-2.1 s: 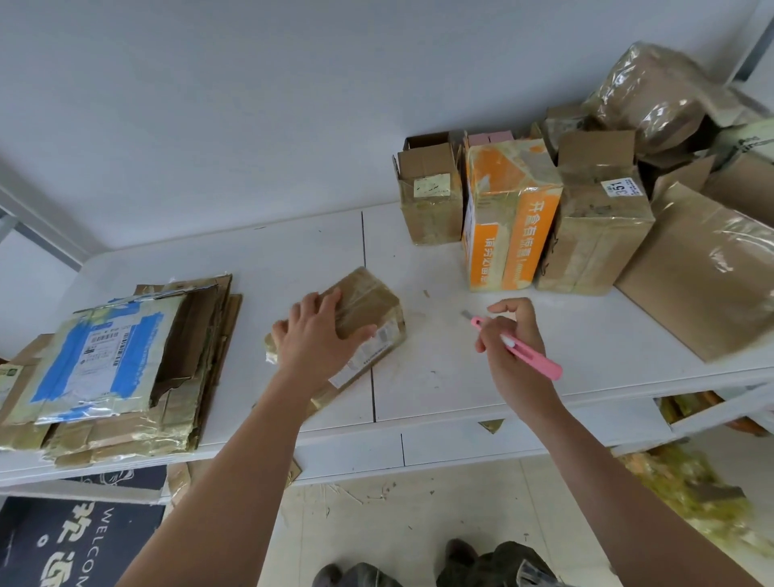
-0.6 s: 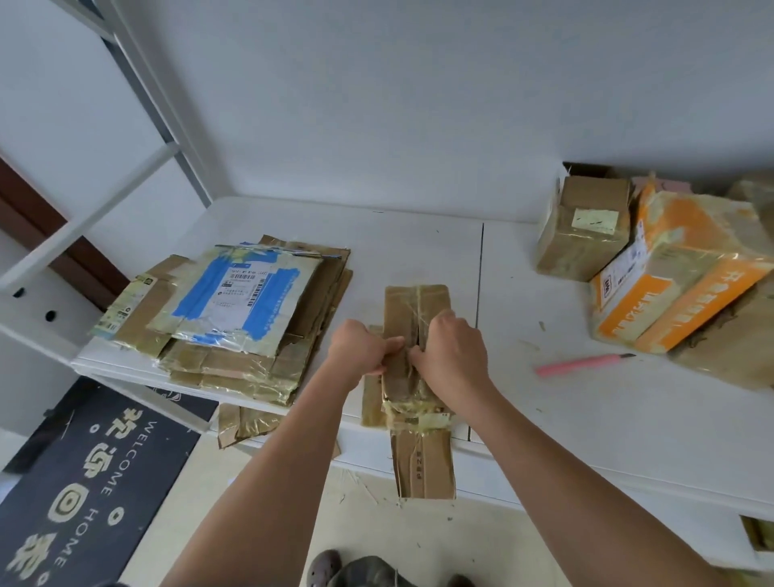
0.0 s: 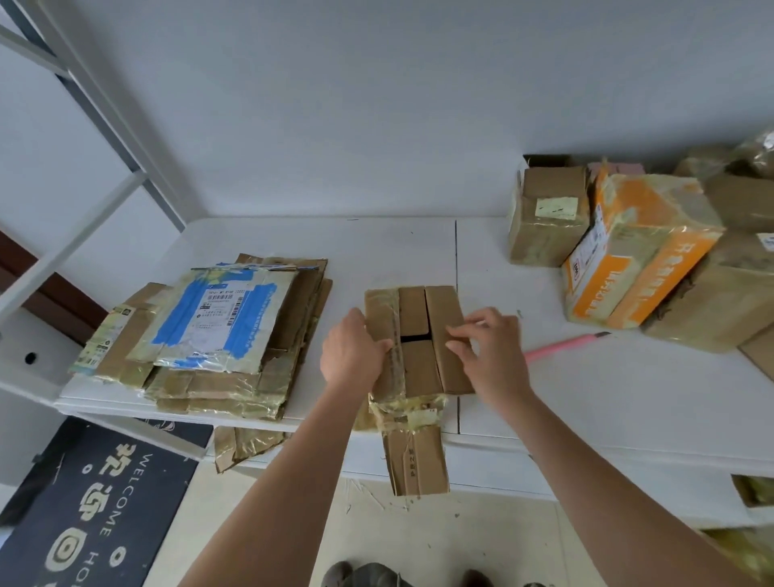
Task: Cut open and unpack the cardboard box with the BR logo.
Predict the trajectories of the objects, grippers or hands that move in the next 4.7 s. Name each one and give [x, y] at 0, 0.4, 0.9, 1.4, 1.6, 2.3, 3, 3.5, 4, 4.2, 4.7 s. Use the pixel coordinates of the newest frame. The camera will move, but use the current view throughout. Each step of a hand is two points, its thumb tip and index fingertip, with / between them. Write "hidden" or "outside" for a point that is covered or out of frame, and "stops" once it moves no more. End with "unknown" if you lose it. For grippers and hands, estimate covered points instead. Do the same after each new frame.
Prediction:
brown cardboard box with BR logo: [415, 363] [416, 361] [449, 360] [428, 349] [433, 316] [401, 347] [452, 364] [448, 368] [440, 341] [395, 275] [221, 290]
left hand: [387, 338]/[365, 332] [405, 337]/[387, 344] [423, 324]/[412, 348] [390, 296]/[379, 272] [427, 326]/[335, 275] [331, 387]/[340, 385] [424, 375]/[419, 355] [396, 362]/[375, 339] [375, 312]/[382, 318] [332, 284]/[339, 283] [205, 326]/[196, 342]
right hand: [448, 342]/[448, 326] [432, 368]/[450, 328] [478, 349]/[510, 289] [526, 316]/[514, 318] [538, 309]/[523, 306] [556, 400]/[502, 385] [491, 374]/[503, 347] [462, 405]/[464, 364] [475, 367]/[476, 326] [404, 339]/[413, 289] [291, 334]/[224, 296]

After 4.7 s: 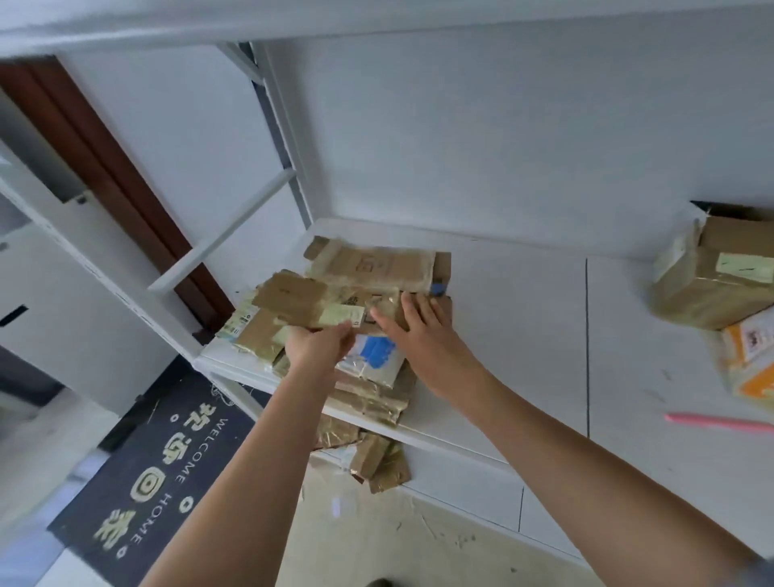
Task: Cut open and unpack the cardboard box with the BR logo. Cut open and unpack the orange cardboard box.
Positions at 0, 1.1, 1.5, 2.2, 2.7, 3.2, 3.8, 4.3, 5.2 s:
brown cardboard box with BR logo: [357, 290] [360, 316] [342, 309] stops
orange cardboard box: [752, 357] [752, 357] [752, 357] outside outside [680, 252] [587, 400] [592, 400] [608, 403]
pink utility knife: [720, 422] [720, 422] [720, 422] [720, 422] [720, 422] [720, 422] [694, 422] [748, 363] [639, 320]
left hand: [347, 322]/[333, 335] [334, 357]/[338, 317] [470, 353]/[483, 305] outside outside [713, 253]/[703, 178] [611, 370]/[587, 350] [618, 372]/[582, 349] [624, 372]/[572, 346]
right hand: [424, 346]/[374, 298] [380, 348]/[387, 314] [607, 348]/[626, 295] outside outside outside [705, 384]/[697, 396] [756, 373]/[762, 373] [628, 311]/[627, 315]

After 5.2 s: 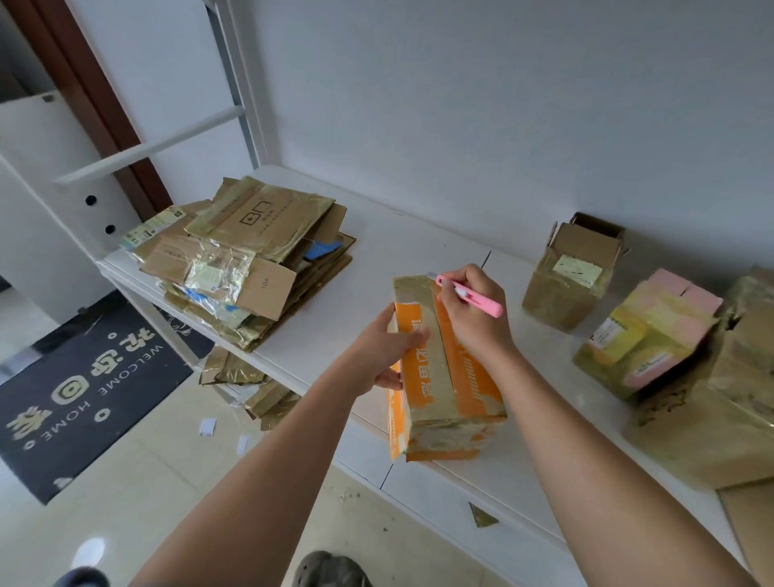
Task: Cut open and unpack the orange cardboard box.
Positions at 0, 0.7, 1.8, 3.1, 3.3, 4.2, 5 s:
orange cardboard box: [441, 369] [445, 373] [446, 377] [453, 368] [453, 367] [459, 374] [492, 381]
pink utility knife: [472, 297] [465, 312] [526, 432] [474, 337] [484, 343] [543, 467] [587, 496]
left hand: [429, 331]/[407, 306] [428, 333]/[407, 309] [430, 334]/[405, 328] [425, 328]/[416, 284] [427, 327]/[415, 284] [423, 328]/[420, 287] [453, 324]/[442, 298]
right hand: [447, 280]/[448, 284] [440, 298]/[445, 301] [491, 408]/[501, 426] [452, 317]/[457, 321] [459, 330]/[464, 337] [512, 425]/[524, 438] [585, 441]/[586, 451]

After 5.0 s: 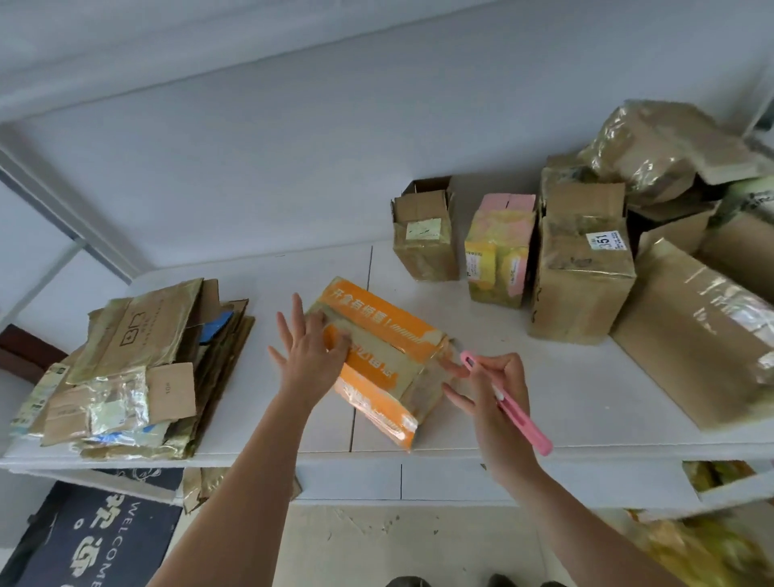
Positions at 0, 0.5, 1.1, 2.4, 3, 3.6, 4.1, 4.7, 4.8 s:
orange cardboard box: [377, 359] [390, 333] [381, 372] [368, 385] [369, 387] [369, 387] [367, 383] [358, 384] [360, 384]
pink utility knife: [505, 403] [513, 339] [509, 351] [480, 334] [478, 341] [497, 369] [523, 344] [464, 349] [473, 344]
left hand: [346, 328]/[330, 310] [406, 360]/[392, 281] [419, 376]/[397, 326] [412, 368]/[378, 341] [413, 370]/[377, 339] [412, 371]/[378, 337] [375, 403]/[391, 333] [391, 339]/[312, 329] [398, 344]/[315, 328]
right hand: [471, 363]/[476, 370] [482, 309]/[488, 314] [476, 326]/[481, 335] [455, 324]/[446, 329] [452, 331]/[450, 341] [463, 356]/[462, 367] [490, 335]/[479, 342] [443, 333]/[443, 335] [450, 326]/[448, 326]

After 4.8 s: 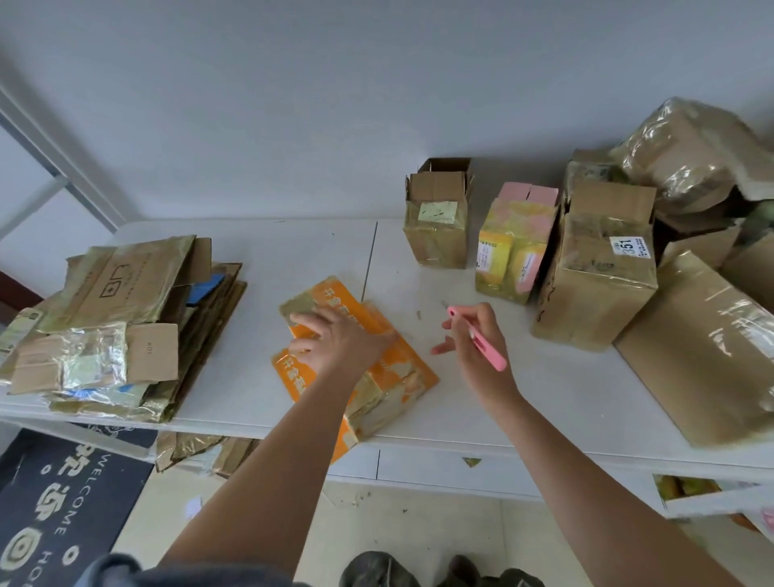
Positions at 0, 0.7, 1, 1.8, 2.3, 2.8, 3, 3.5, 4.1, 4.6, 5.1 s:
orange cardboard box: [354, 367] [357, 380] [361, 389] stops
pink utility knife: [478, 338] [477, 339] [484, 341] [472, 334] [474, 338] [477, 346] [469, 343] [478, 349] [477, 342] [474, 343] [491, 369]
left hand: [397, 330]/[312, 304] [380, 383]/[367, 304] [390, 393]/[383, 317] [397, 384]/[378, 316] stops
right hand: [456, 316]/[454, 316] [455, 318]/[453, 322] [451, 323]/[449, 330] [446, 319]/[445, 326] [445, 325]/[447, 335] [449, 326]/[450, 332] [444, 323]/[446, 330] [448, 334]/[452, 346] [448, 326]/[452, 334] [444, 327]/[450, 336] [456, 351]/[464, 363]

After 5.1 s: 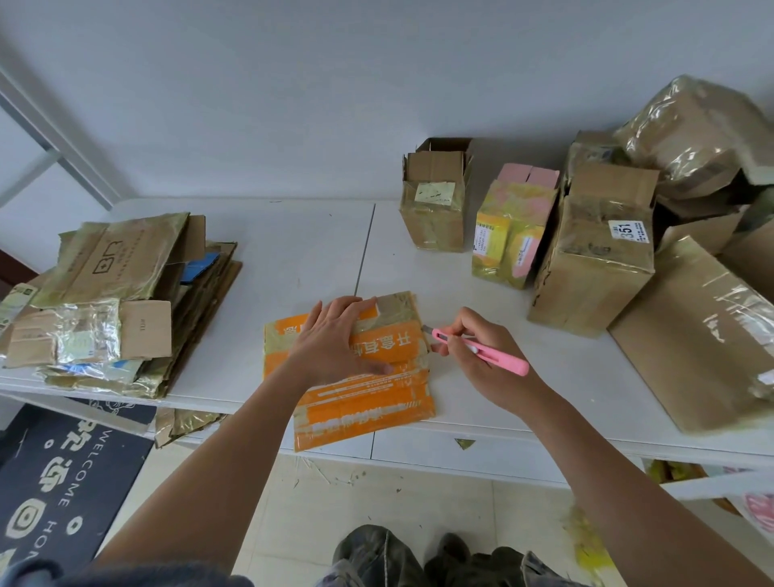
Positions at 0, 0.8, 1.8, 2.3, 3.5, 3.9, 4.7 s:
orange cardboard box: [352, 369] [330, 362] [331, 352] [330, 349] [336, 347] stops
pink utility knife: [481, 351] [498, 358] [469, 330] stops
left hand: [394, 363]/[372, 296] [372, 320]/[314, 288] [321, 336]/[311, 351] [313, 340]/[294, 348] [333, 319]/[309, 328] [321, 316]/[296, 329] [351, 345]/[270, 318]
right hand: [448, 333]/[455, 345] [501, 361]/[490, 339] [333, 333]/[343, 307] [329, 337]/[340, 324] [362, 328]/[374, 292] [361, 331]/[374, 294] [367, 355]/[381, 301]

